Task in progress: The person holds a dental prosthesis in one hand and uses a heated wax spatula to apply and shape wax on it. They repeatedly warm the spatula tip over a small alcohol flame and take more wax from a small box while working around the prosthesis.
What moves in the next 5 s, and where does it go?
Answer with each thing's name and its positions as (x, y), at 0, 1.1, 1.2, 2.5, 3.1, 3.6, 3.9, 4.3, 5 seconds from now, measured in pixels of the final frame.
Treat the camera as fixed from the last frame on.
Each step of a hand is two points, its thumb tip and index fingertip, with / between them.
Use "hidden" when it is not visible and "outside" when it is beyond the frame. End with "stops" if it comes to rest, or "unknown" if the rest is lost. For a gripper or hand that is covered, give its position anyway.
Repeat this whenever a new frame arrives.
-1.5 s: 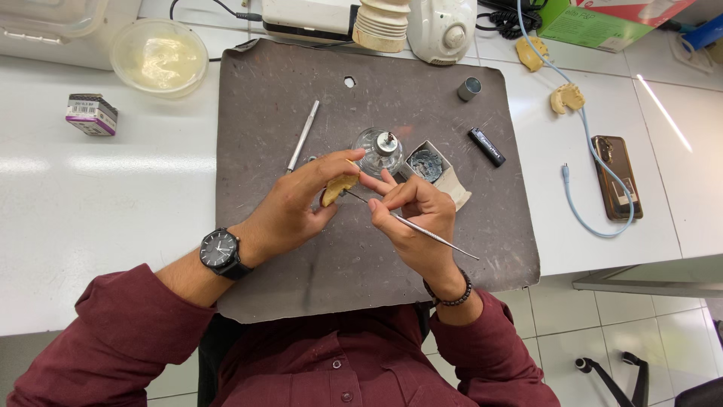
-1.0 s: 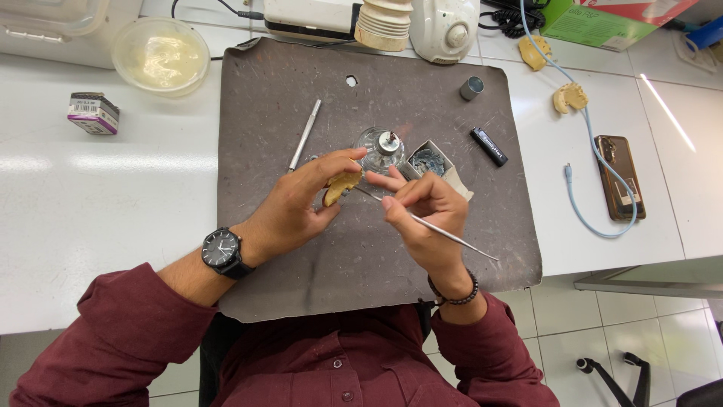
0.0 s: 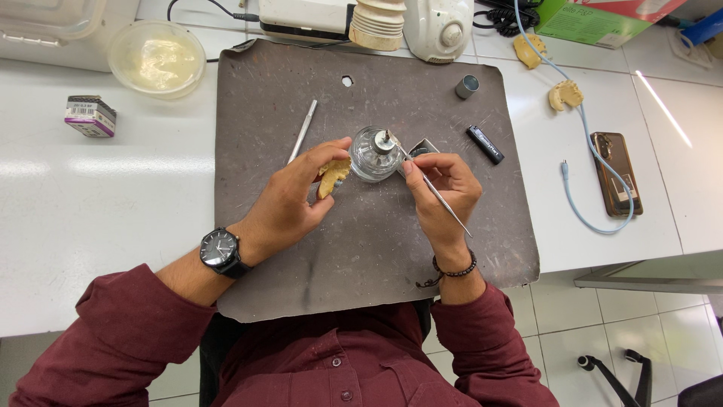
yellow dental arch model: (332, 176) (331, 174) (331, 175) (342, 186) (341, 188) (342, 188) (342, 188) (339, 179) (337, 175)
metal wax spatula: (430, 185) (486, 163) (484, 163) (417, 227) (413, 231) (415, 231) (417, 231) (434, 184) (424, 185)
left hand: (334, 197)/(345, 150) (334, 195)/(344, 150) (334, 196)/(345, 152) (339, 207)/(358, 159) (339, 208)/(360, 162) (338, 207)/(361, 164) (338, 207)/(360, 164) (340, 200)/(352, 150) (340, 199)/(348, 143)
right hand: (408, 164)/(416, 160) (455, 151)/(463, 158) (455, 153)/(463, 160) (375, 208)/(390, 211) (371, 210)/(385, 215) (373, 209)/(387, 214) (376, 210)/(389, 213) (413, 162)/(419, 155) (406, 160)/(410, 157)

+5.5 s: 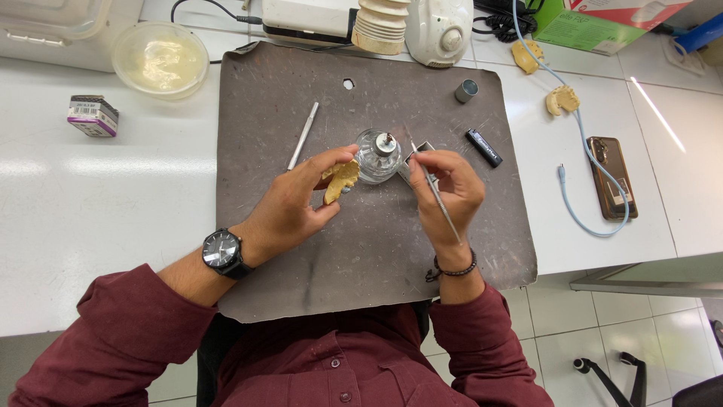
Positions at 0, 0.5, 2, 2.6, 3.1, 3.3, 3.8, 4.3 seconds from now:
metal wax spatula: (434, 190) (480, 179) (430, 227) (426, 232) (426, 233) (424, 233) (423, 235) (422, 240)
right hand: (413, 163)/(420, 157) (449, 172)/(459, 172) (388, 205)/(405, 213) (382, 209)/(397, 217) (383, 209)/(399, 219) (380, 210)/(396, 219) stops

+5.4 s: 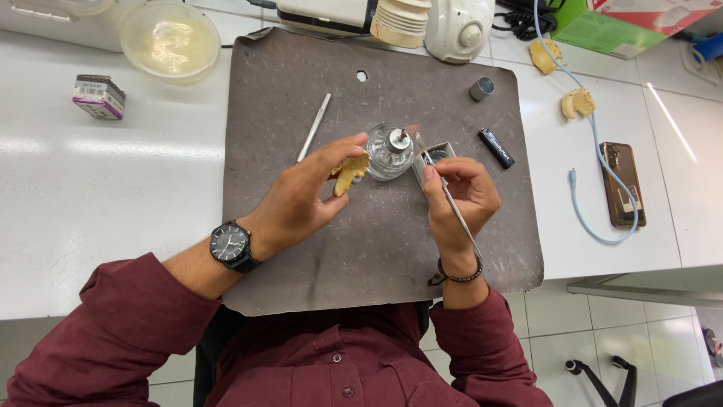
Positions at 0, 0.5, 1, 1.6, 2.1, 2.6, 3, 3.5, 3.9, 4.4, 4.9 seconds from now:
metal wax spatula: (447, 194) (439, 192) (437, 191) (483, 178) (491, 181) (495, 173) (517, 198) (436, 227) (432, 230) stops
right hand: (430, 168)/(442, 166) (417, 161)/(425, 158) (415, 161)/(423, 158) (450, 160)/(459, 153) (457, 171)/(466, 172) (461, 163)/(470, 170) (475, 179)/(485, 177) (397, 197)/(411, 210) (393, 200)/(407, 213) (392, 200)/(405, 211) (389, 199)/(400, 210)

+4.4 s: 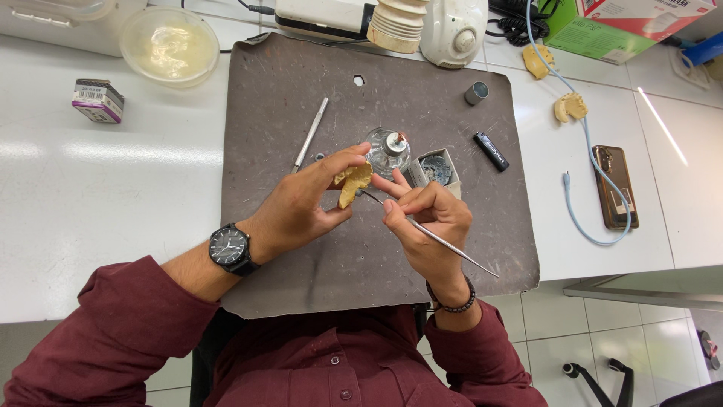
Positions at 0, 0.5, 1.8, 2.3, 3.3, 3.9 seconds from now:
yellow dental arch model: (354, 182) (354, 181) (336, 162) (332, 159) (337, 156) (338, 158)
metal wax spatula: (429, 233) (427, 232) (435, 193) (432, 191) (483, 182) (484, 177)
left hand: (355, 209)/(363, 155) (355, 208)/(363, 154) (327, 195)/(348, 136) (325, 190)/(345, 135) (342, 191)/(342, 131) (342, 193)/(341, 133)
right hand: (390, 202)/(403, 213) (387, 202)/(397, 212) (413, 168)/(419, 161) (412, 166)/(418, 161) (457, 172)/(467, 177) (456, 169)/(470, 177)

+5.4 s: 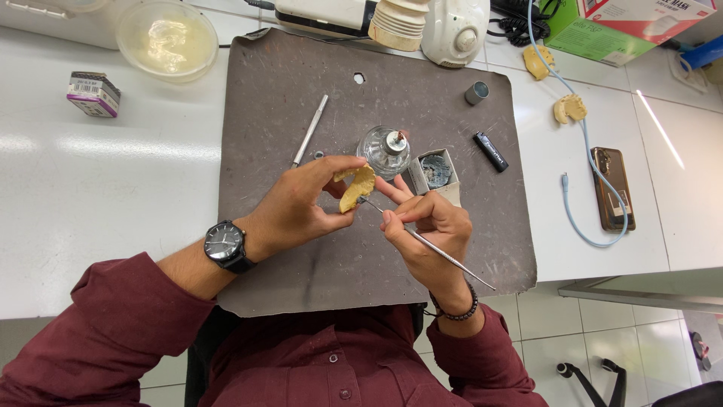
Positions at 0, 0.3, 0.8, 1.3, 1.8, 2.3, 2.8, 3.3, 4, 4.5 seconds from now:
yellow dental arch model: (358, 185) (358, 186) (358, 185) (358, 186) (357, 186) (357, 185) (353, 178) (334, 173) (332, 178) (341, 172)
metal wax spatula: (427, 242) (428, 244) (426, 245) (424, 248) (427, 246) (426, 249) (469, 215) (434, 208) (437, 200) (436, 196)
left hand: (357, 212)/(365, 157) (356, 213)/(364, 156) (357, 213)/(365, 157) (356, 213)/(365, 157) (356, 213)/(365, 157) (356, 213)/(364, 158) (355, 206)/(357, 149) (355, 212)/(345, 141) (345, 182)/(341, 166) (350, 189)/(355, 160)
right hand: (386, 214)/(403, 224) (385, 215)/(402, 226) (385, 214)/(400, 224) (381, 219)/(397, 229) (384, 215)/(398, 225) (382, 218)/(396, 228) (448, 181)/(460, 190) (417, 177)/(428, 177) (421, 172)/(429, 172) (420, 169)/(427, 167)

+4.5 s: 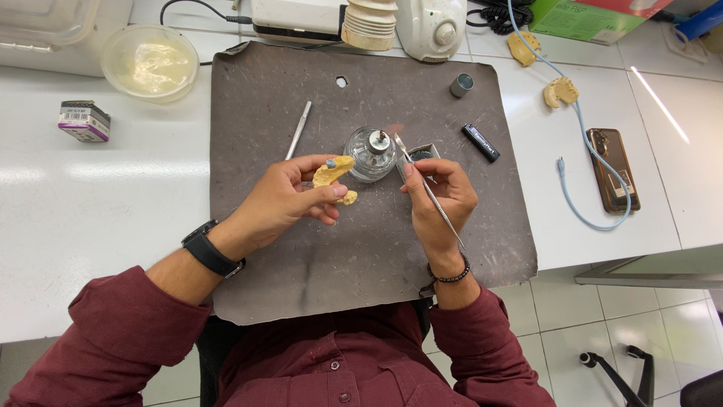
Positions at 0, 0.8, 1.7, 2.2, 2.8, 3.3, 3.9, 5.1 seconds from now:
yellow dental arch model: (332, 176) (337, 178) (329, 171) (330, 173) (333, 174) (333, 175) (327, 194) (330, 209)
metal wax spatula: (429, 192) (426, 193) (487, 163) (480, 160) (511, 160) (442, 169) (437, 202) (416, 250)
left hand: (341, 192)/(346, 163) (346, 204)/(346, 147) (340, 198)/(339, 140) (341, 200)/(342, 142) (344, 201)/(346, 143) (345, 201)/(345, 144) (350, 212)/(348, 186) (347, 219)/(345, 191)
right hand: (410, 166)/(417, 164) (403, 167)/(408, 157) (445, 162)/(457, 162) (444, 159)/(452, 160) (469, 147)/(481, 146) (419, 150)/(425, 148) (403, 194)/(406, 186) (368, 227)/(379, 231)

